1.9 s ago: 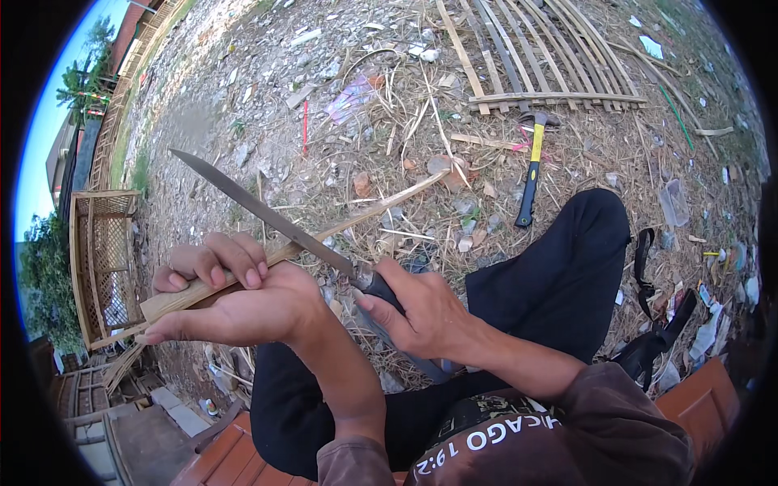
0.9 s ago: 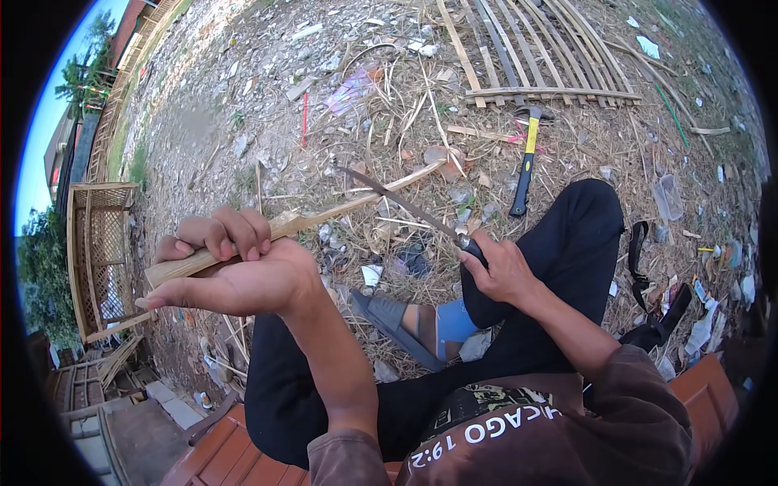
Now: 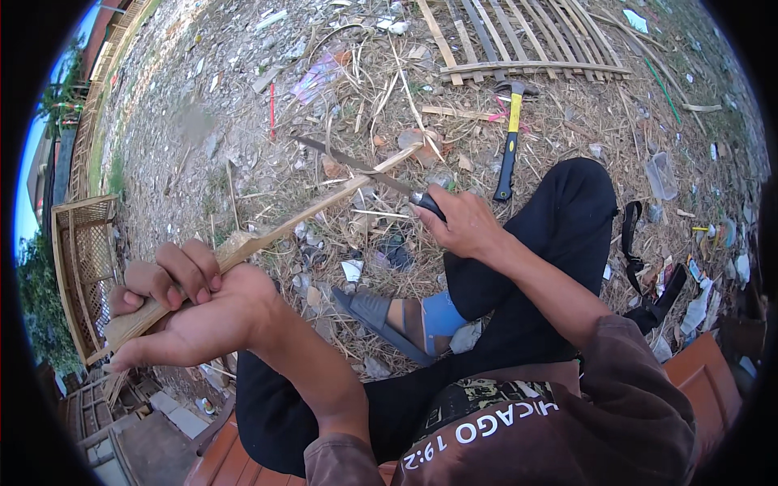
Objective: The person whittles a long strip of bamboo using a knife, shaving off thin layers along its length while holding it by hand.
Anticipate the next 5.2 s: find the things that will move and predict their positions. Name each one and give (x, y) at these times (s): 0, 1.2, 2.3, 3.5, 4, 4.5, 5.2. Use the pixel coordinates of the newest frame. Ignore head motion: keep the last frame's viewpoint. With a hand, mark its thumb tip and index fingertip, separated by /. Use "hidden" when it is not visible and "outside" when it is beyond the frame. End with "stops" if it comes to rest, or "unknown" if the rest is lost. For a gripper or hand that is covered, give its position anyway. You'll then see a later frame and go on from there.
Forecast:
long bamboo strip: (270, 237) (276, 201) (259, 185) (255, 185) (250, 187) (272, 203) (287, 194)
large knife with black handle: (374, 175) (415, 161) (427, 160) (412, 161) (436, 163) (339, 173) (395, 160)
left hand: (109, 380)/(141, 283) (76, 329)/(117, 233) (64, 286)/(107, 203) (74, 318)/(111, 228) (72, 283)/(118, 230) (99, 337)/(150, 312) (101, 369)/(157, 324)
right hand: (425, 210)/(438, 205) (440, 193)/(453, 200) (441, 191)/(454, 196) (431, 187)/(445, 195) (450, 194)/(460, 200) (390, 216)/(410, 220) (427, 190)/(443, 202)

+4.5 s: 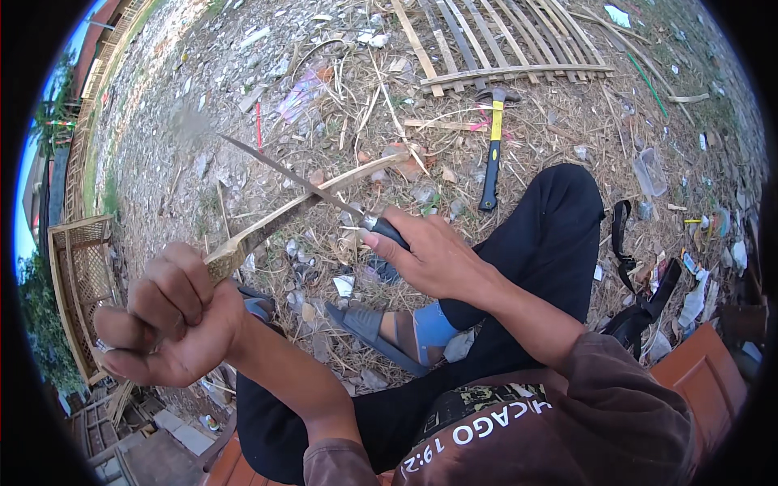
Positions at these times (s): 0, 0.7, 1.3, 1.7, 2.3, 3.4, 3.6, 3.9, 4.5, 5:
long bamboo strip: (255, 233) (268, 226) (211, 230) (219, 250) (217, 253) (246, 256) (240, 253) (239, 239) (270, 252) (365, 190)
large knife with black handle: (322, 194) (379, 176) (231, 215) (236, 249) (340, 208) (400, 175) (352, 194) (365, 184) (431, 125) (594, 125)
left hand: (105, 364)/(150, 339) (110, 394)/(157, 351) (86, 282)/(132, 284) (109, 304)/(148, 304) (103, 306)/(143, 303) (113, 321)/(159, 316) (110, 324)/(152, 319) (105, 313)/(146, 310) (94, 305)/(113, 319) (218, 186)/(233, 180)
right hand: (374, 235)/(394, 237) (411, 205)/(428, 216) (289, 277)/(321, 264) (307, 305)/(329, 282) (384, 244)/(408, 244) (408, 201)/(422, 203) (389, 224)/(404, 226) (407, 217)/(419, 221) (429, 203)/(439, 180) (547, 191)/(541, 177)

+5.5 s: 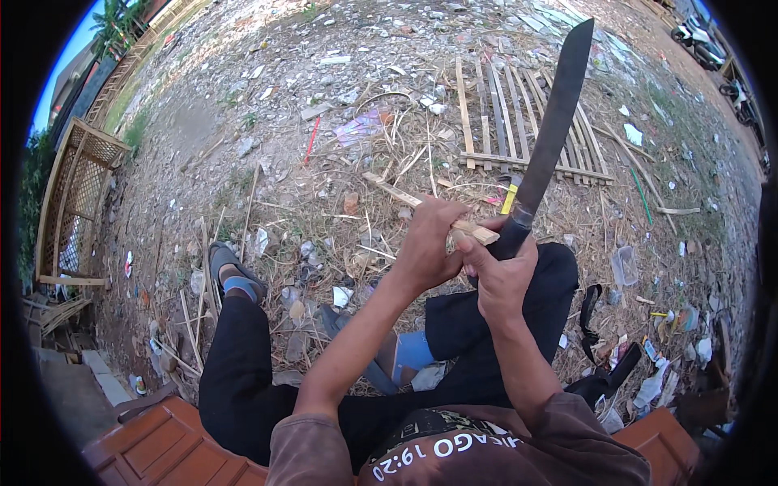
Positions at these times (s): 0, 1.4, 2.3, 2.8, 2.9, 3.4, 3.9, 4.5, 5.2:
long bamboo strip: (432, 211) (340, 203) (349, 183) (352, 168) (352, 171) (371, 174) (360, 176) (358, 152) (375, 143)
large knife with black handle: (543, 158) (350, 211) (375, 200) (353, 194) (365, 201) (408, 202) (390, 202) (413, 204) (418, 205)
left hand: (469, 237)/(472, 213) (244, 197)/(278, 213) (248, 156)/(281, 181) (269, 113)/(290, 150) (268, 119)/(283, 157) (299, 139)/(301, 176) (286, 140)/(296, 171) (297, 88)/(304, 127) (326, 68)/(327, 108)
right hand: (470, 229)/(492, 217) (383, 265)/(395, 248) (403, 249)/(413, 234) (396, 259)/(405, 235) (407, 250)/(414, 237) (445, 247)/(449, 239) (427, 256)/(429, 245) (434, 259)/(436, 253) (438, 255)/(440, 248)

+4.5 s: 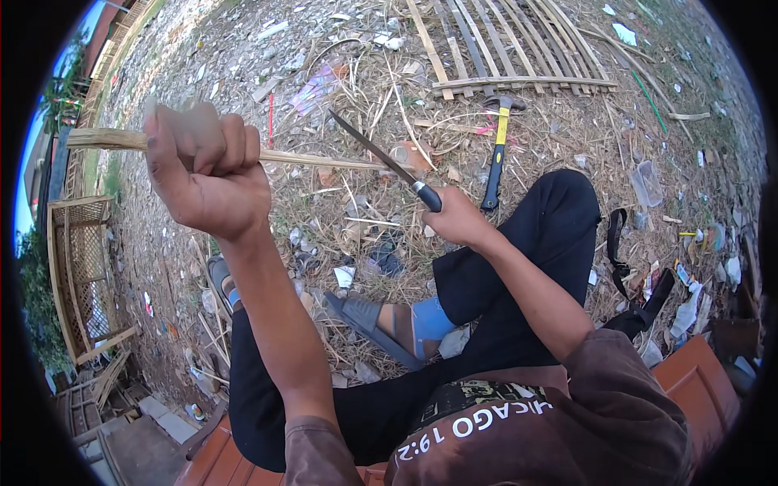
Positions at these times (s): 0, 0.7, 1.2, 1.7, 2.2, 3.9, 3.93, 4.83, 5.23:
long bamboo strip: (261, 154) (278, 133) (275, 137) (278, 146) (274, 141) (266, 141) (267, 141) (298, 117) (303, 113)
large knife with black handle: (389, 162) (396, 161) (398, 169) (397, 175) (389, 109) (385, 164) (379, 160) (406, 152) (410, 156)
left hand: (150, 124)/(184, 158) (170, 81)/(199, 123) (171, 83)/(195, 128) (180, 78)/(199, 124) (172, 87)/(188, 129) (183, 95)/(193, 148) (182, 91)/(192, 144) (202, 52)/(204, 116) (206, 47)/(209, 104)
right hand: (429, 217)/(431, 209) (433, 211)/(434, 202) (432, 219)/(433, 208) (434, 223)/(436, 217) (406, 182)/(416, 171) (428, 218)/(427, 209) (426, 218)/(425, 208) (432, 218)/(434, 214) (434, 213)/(436, 204)

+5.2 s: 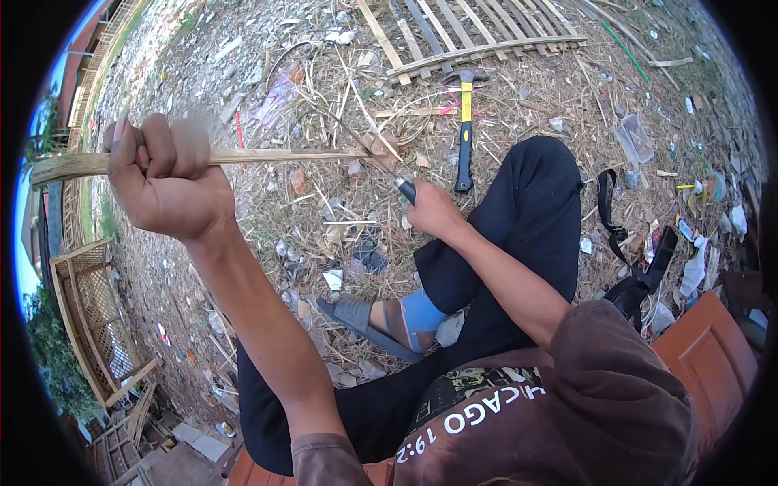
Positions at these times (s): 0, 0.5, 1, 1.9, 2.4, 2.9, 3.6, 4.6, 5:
long bamboo strip: (221, 157) (215, 159) (235, 202) (205, 228) (236, 208) (231, 205) (227, 210) (209, 214) (199, 209)
large knife with black handle: (370, 153) (367, 166) (373, 165) (380, 168) (382, 168) (377, 168) (379, 170) (378, 180) (352, 177)
left hand: (121, 130)/(139, 176) (131, 124)/(143, 158) (145, 194)/(162, 208) (140, 229)/(169, 228) (172, 203)/(201, 209) (175, 194)/(195, 200) (154, 237)/(184, 212) (160, 200)/(183, 211) (167, 186)/(183, 205)
right hand: (404, 207)/(405, 196) (396, 207)/(405, 198) (410, 204)/(414, 187) (396, 203)/(403, 196) (403, 208)/(415, 204) (393, 202)/(403, 207) (398, 210)/(410, 211) (395, 213)/(408, 216) (391, 219)/(399, 205)

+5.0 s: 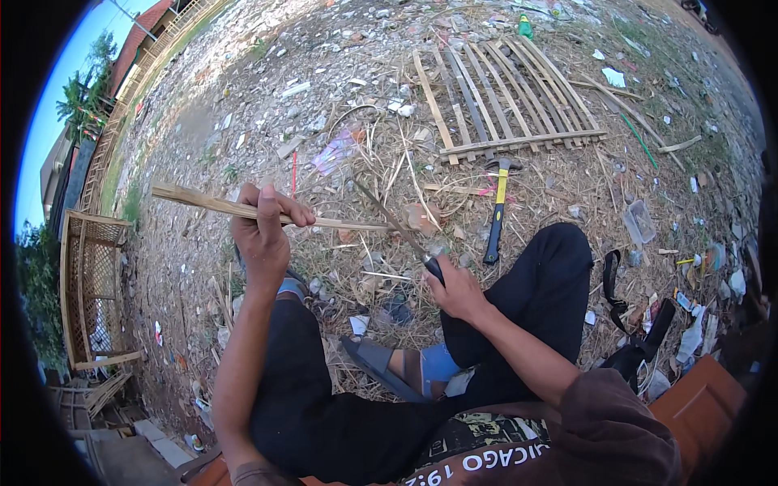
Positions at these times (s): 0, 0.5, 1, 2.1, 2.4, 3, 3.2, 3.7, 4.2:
long bamboo strip: (286, 219) (289, 228) (309, 215) (302, 222) (297, 227) (293, 228) (291, 224) (302, 234) (310, 232)
large knife with black handle: (401, 233) (405, 234) (382, 229) (431, 235) (436, 240) (430, 235) (439, 234) (355, 224) (398, 221)
left hand: (264, 189)/(270, 211) (249, 196)/(260, 216) (249, 188)/(261, 203) (262, 192)/(269, 212) (260, 198)/(268, 217) (264, 200)/(270, 222) (267, 197)/(272, 217) (265, 217)/(275, 231) (278, 217)/(285, 229)
right hand: (429, 274)/(436, 264) (425, 267)/(434, 266) (419, 273)/(428, 262) (442, 262)/(453, 264) (446, 264)/(456, 270) (442, 268)/(451, 264) (444, 260)/(451, 268) (401, 265)/(407, 254) (415, 259)/(427, 255)

